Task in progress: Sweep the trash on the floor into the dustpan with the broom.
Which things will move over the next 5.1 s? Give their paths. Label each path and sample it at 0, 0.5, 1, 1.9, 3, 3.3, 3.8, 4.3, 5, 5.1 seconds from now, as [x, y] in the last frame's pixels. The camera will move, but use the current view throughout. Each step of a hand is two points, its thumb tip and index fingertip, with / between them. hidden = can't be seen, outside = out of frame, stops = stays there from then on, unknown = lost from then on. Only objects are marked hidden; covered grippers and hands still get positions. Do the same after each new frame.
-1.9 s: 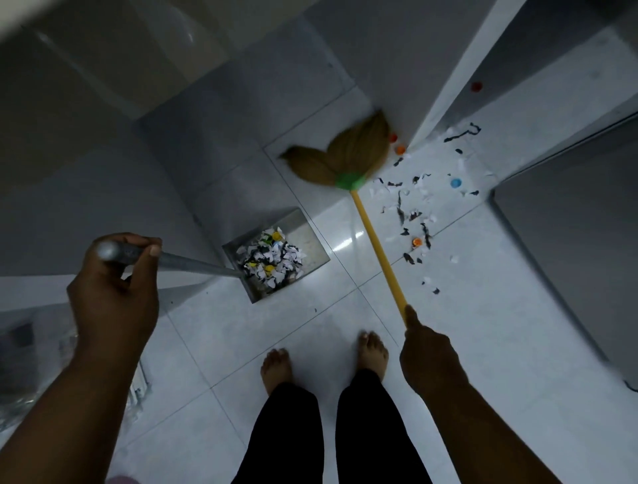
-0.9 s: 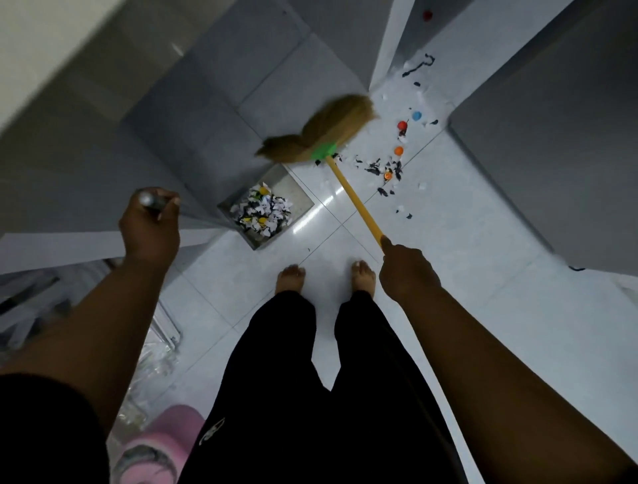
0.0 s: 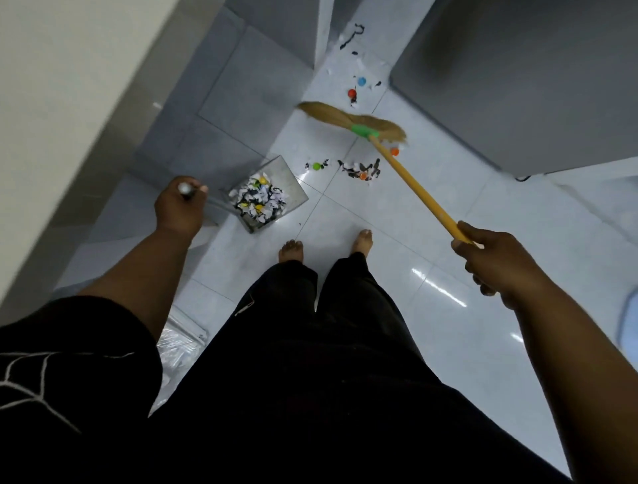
straw broom with yellow handle: [374, 141] [380, 156] [361, 139] [326, 137] [315, 145] [291, 181] [244, 189] [243, 180] [246, 162] [243, 160]
long-handled metal dustpan: [266, 195] [277, 197] [277, 194] [272, 197] [269, 199] [260, 209] [254, 211] [253, 221] [245, 227] [242, 231]
green bottle cap: [316, 166] [316, 166] [316, 166] [278, 190] hidden hidden hidden hidden hidden hidden
left hand: [203, 189]/[198, 188] [212, 185]/[210, 182] [208, 174]/[206, 174] [201, 177]/[199, 175] [201, 197]/[200, 193] [200, 205]/[197, 201] [197, 205]/[193, 202] [194, 216]/[190, 212] [180, 236]/[177, 233] [177, 246]/[174, 244]
right hand: [457, 241]/[458, 220] [445, 242]/[443, 226] [459, 232]/[454, 213] [448, 226]/[438, 207] [438, 239]/[423, 223] [382, 255]/[366, 244] [385, 276]/[364, 262] [332, 247]/[321, 242] [389, 241]/[370, 229] [378, 231]/[362, 218]

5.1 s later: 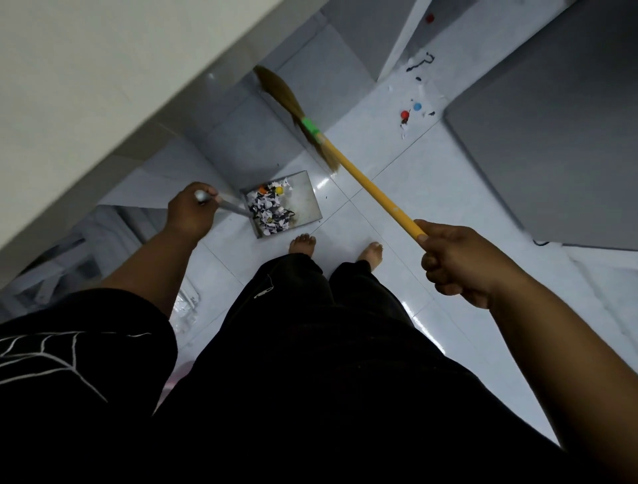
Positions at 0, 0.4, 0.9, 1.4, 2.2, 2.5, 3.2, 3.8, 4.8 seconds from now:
straw broom with yellow handle: [318, 136] [281, 143] [352, 189] [397, 168] [466, 160] [480, 193] [502, 90] outside outside
long-handled metal dustpan: [282, 205] [263, 226] [267, 239] [287, 206] [349, 198] [377, 187] [398, 119] [412, 48] [464, 18]
left hand: [219, 199]/[218, 197] [192, 247]/[189, 244] [186, 257]/[185, 255] [208, 223]/[207, 221] [274, 185]/[271, 184] [302, 167]/[299, 170] [340, 90]/[337, 87] [380, 13]/[371, 20] [415, 8]/[415, 0]
right hand: [421, 238]/[409, 221] [360, 193]/[354, 188] [456, 218]/[441, 205] [533, 204]/[526, 205] [610, 205]/[584, 190] [628, 227]/[608, 211] [605, 181]/[604, 161] [633, 89]/[630, 73] outside

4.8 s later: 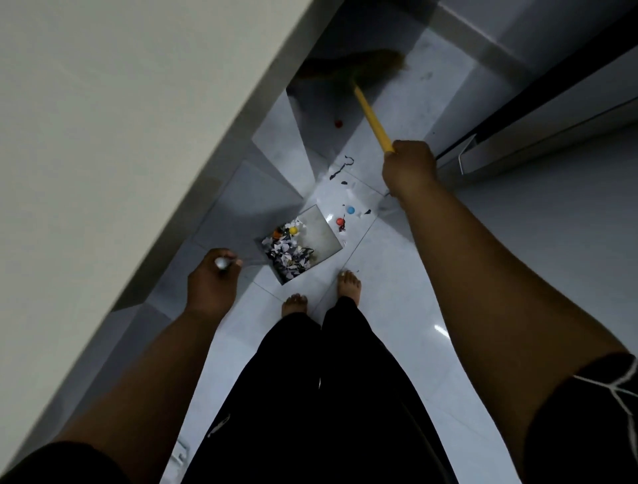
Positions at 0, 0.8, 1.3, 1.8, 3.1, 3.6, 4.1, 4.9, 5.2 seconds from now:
straw broom with yellow handle: [356, 89] [364, 138] [359, 46] [351, 126] [402, 102] [377, 125] [336, 165] [338, 178] [335, 227]
long-handled metal dustpan: [300, 245] [298, 241] [299, 235] [298, 233] [294, 231] [281, 248] [272, 262] [278, 259] [269, 269]
red bottle cap: [338, 124] [351, 158] stops
left hand: [239, 263]/[235, 259] [232, 260]/[231, 266] [236, 256]/[240, 264] [240, 255]/[246, 260] [248, 264]/[255, 268] [246, 271]/[249, 279] [239, 272]/[243, 282] [240, 266]/[243, 276] [214, 271]/[220, 279]
right hand: [393, 152]/[387, 156] [411, 241]/[417, 225] [371, 210]/[372, 206] [366, 235]/[368, 225] [364, 240]/[367, 229] unknown

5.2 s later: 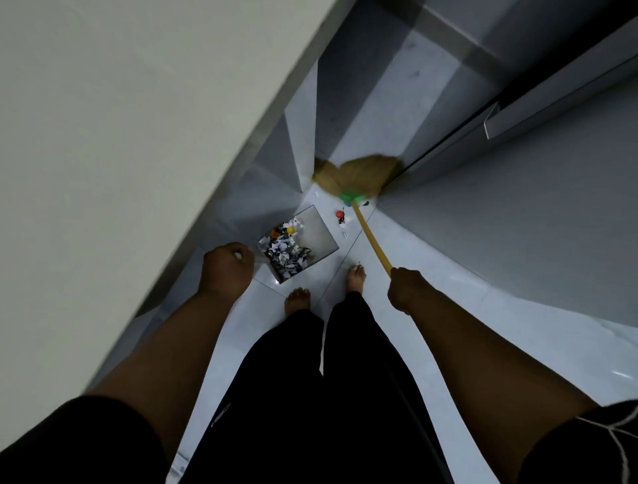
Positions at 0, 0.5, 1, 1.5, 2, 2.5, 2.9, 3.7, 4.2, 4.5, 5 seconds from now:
straw broom with yellow handle: [355, 205] [345, 269] [366, 331] [259, 320] [310, 348] [352, 324] [374, 337] [309, 338] [240, 376] [259, 369] [211, 408]
long-handled metal dustpan: [297, 245] [264, 295] [266, 355] [246, 389] [232, 400] [253, 367] [265, 348] [259, 353] [247, 367] [244, 363] [218, 394]
red bottle cap: [340, 214] [340, 214] [340, 214] [340, 214] [340, 214] [340, 214] [340, 214] [256, 335] hidden hidden hidden
yellow bottle cap: hidden [279, 232] [287, 287] [276, 302] [301, 319] [324, 335] [324, 335] hidden hidden hidden hidden
left hand: [243, 248]/[247, 257] [209, 299]/[212, 301] [186, 374]/[188, 376] [156, 425]/[162, 425] [139, 428]/[149, 425] [175, 368]/[181, 375] [204, 327]/[207, 343] [186, 328]/[184, 351] [173, 347]/[173, 371] [160, 366]/[165, 371] [138, 399]/[138, 423]
right hand: [398, 295]/[397, 282] [398, 364]/[397, 347] [440, 435]/[427, 397] [334, 369]/[331, 352] [378, 421]/[377, 405] [447, 457]/[449, 426] [420, 450]/[420, 448] [422, 474]/[405, 463] outside outside outside

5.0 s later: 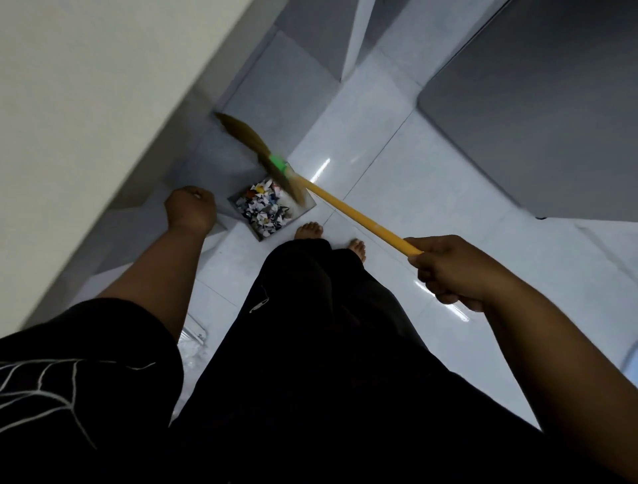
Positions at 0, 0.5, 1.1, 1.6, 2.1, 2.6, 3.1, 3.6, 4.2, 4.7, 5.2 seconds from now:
straw broom with yellow handle: [287, 171] [278, 127] [275, 203] [354, 154] [472, 177] [571, 285] [553, 232] [499, 169] [493, 183] [451, 171] [454, 177]
long-handled metal dustpan: [272, 205] [254, 222] [237, 250] [258, 227] [330, 192] [414, 201] [415, 188] [398, 176] [360, 176] [347, 177] [342, 174]
left hand: [198, 194]/[202, 207] [178, 236]/[185, 239] [173, 260]/[183, 272] [187, 240]/[191, 246] [263, 176]/[262, 183] [379, 143]/[369, 147] [377, 134]/[362, 150] [330, 158]/[339, 150] [297, 158]/[302, 152] [288, 164]/[289, 159] [281, 154]/[282, 156]
right hand: [419, 265]/[409, 268] [399, 196]/[387, 191] [369, 213]/[357, 201] [468, 223]/[459, 198] [522, 295]/[526, 273] [564, 379]/[553, 374] [523, 254]/[522, 244] [466, 222]/[462, 219] [518, 284]/[507, 285] [458, 247]/[454, 246] [510, 289]/[504, 287]

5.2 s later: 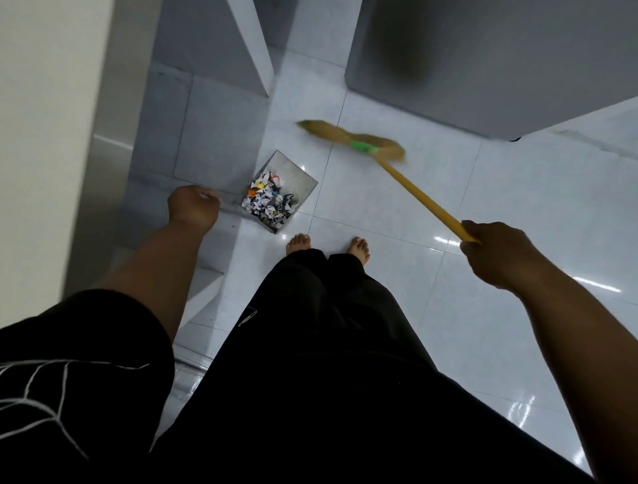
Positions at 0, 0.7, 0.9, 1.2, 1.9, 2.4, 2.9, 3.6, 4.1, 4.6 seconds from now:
straw broom with yellow handle: [373, 154] [363, 188] [430, 212] [505, 281] [497, 266] [585, 368] outside outside outside outside
long-handled metal dustpan: [278, 192] [281, 198] [307, 202] [353, 219] [400, 255] [454, 291] [535, 352] [621, 470] outside outside
left hand: [211, 198]/[215, 199] [228, 202]/[231, 201] [254, 194]/[262, 194] [308, 187]/[318, 191] [374, 210]/[382, 216] [424, 259]/[431, 255] [537, 316]/[533, 305] outside outside outside
right hand: [467, 239]/[463, 238] [449, 298]/[442, 285] [480, 338]/[479, 324] [496, 389]/[493, 382] [496, 420]/[487, 397] [548, 475]/[548, 477] outside outside outside outside

